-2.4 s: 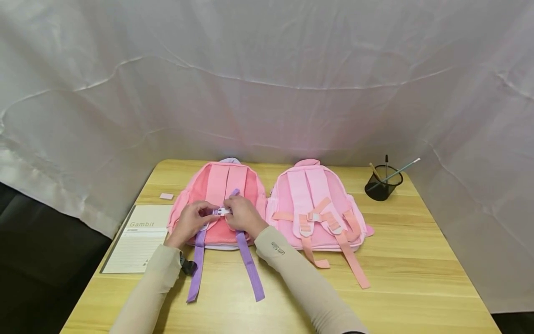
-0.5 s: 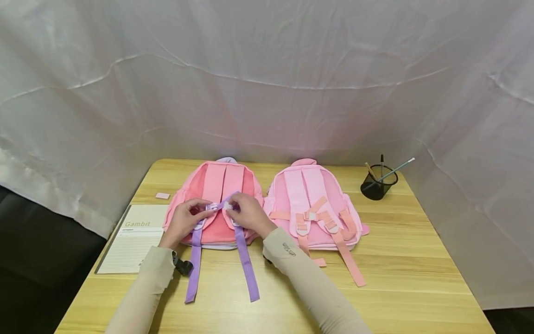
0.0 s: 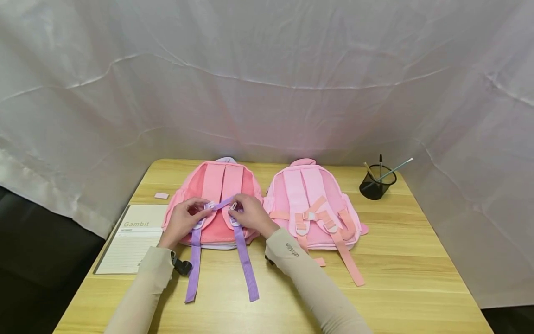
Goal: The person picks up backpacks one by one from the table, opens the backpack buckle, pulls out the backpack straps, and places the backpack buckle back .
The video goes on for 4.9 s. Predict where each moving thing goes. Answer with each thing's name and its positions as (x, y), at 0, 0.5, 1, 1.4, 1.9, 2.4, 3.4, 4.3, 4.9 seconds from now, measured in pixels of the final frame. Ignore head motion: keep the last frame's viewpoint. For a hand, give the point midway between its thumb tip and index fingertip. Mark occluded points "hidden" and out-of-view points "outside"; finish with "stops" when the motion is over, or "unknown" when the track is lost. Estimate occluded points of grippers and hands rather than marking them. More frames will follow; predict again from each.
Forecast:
right hand: (232, 209) (234, 210) (232, 210) (227, 205) (217, 204) stops

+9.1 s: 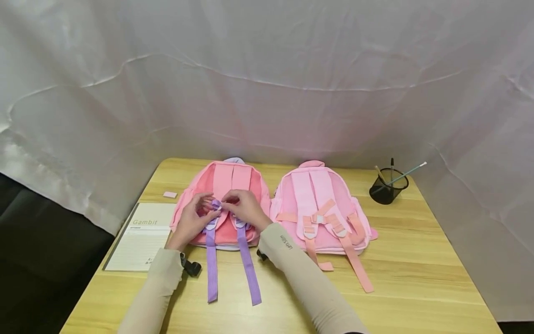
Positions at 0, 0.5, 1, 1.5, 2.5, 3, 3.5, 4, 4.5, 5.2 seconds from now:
left hand: (217, 203) (222, 210) (223, 208) (225, 211) (223, 208) (223, 208) (223, 208) (224, 197) stops

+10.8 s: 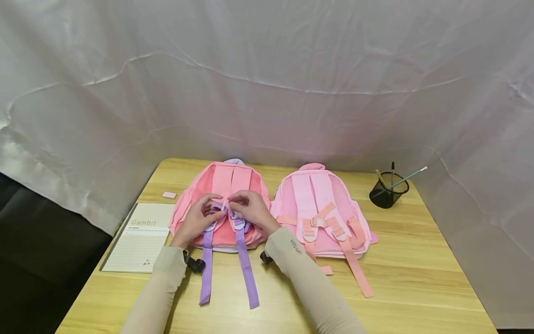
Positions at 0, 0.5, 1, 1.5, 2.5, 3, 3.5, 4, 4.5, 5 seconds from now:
left hand: (225, 205) (225, 207) (227, 211) (228, 215) (229, 212) (230, 214) (232, 206) (232, 207) (233, 210) (234, 194)
right hand: (230, 203) (229, 202) (232, 201) (233, 198) (233, 198) (234, 194) (237, 193) (237, 192) stops

